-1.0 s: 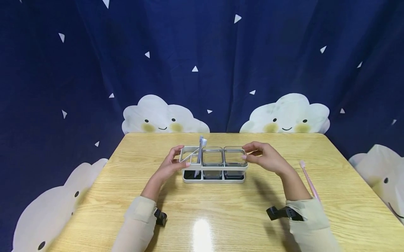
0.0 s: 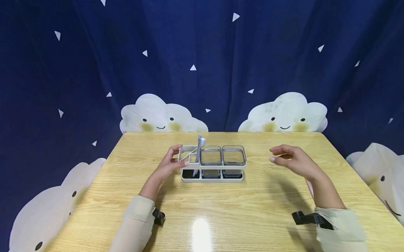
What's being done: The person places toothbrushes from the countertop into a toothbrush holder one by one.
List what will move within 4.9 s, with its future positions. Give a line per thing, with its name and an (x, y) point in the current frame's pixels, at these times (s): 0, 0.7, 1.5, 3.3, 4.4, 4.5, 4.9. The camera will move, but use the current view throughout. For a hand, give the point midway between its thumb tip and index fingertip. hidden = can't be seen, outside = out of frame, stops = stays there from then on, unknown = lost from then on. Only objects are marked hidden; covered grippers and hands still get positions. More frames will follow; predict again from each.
pink toothbrush: (310, 187) (310, 187) (310, 187) (309, 184) (311, 185) (311, 185) (312, 177)
right hand: (272, 155) (286, 160) (297, 169) (308, 179) unknown

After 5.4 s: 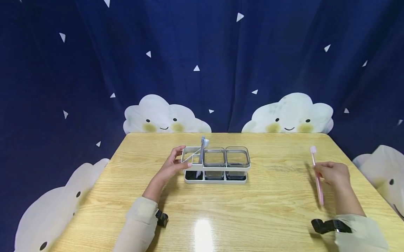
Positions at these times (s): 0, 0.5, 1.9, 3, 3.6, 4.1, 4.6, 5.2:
pink toothbrush: (317, 176) (312, 172) (292, 158) (277, 148) (267, 146) (256, 144) (243, 142) (227, 140)
right hand: (314, 168) (309, 162) (293, 150) (280, 143) (270, 141) (259, 139) (246, 137) (231, 138)

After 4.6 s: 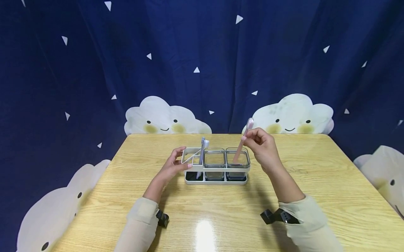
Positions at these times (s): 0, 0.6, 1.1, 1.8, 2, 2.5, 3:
pink toothbrush: (242, 142) (227, 141) (217, 140) (208, 142) (205, 145) (203, 152) hidden
right hand: (245, 138) (231, 138) (219, 138) (211, 137) (208, 140) (205, 148) unknown

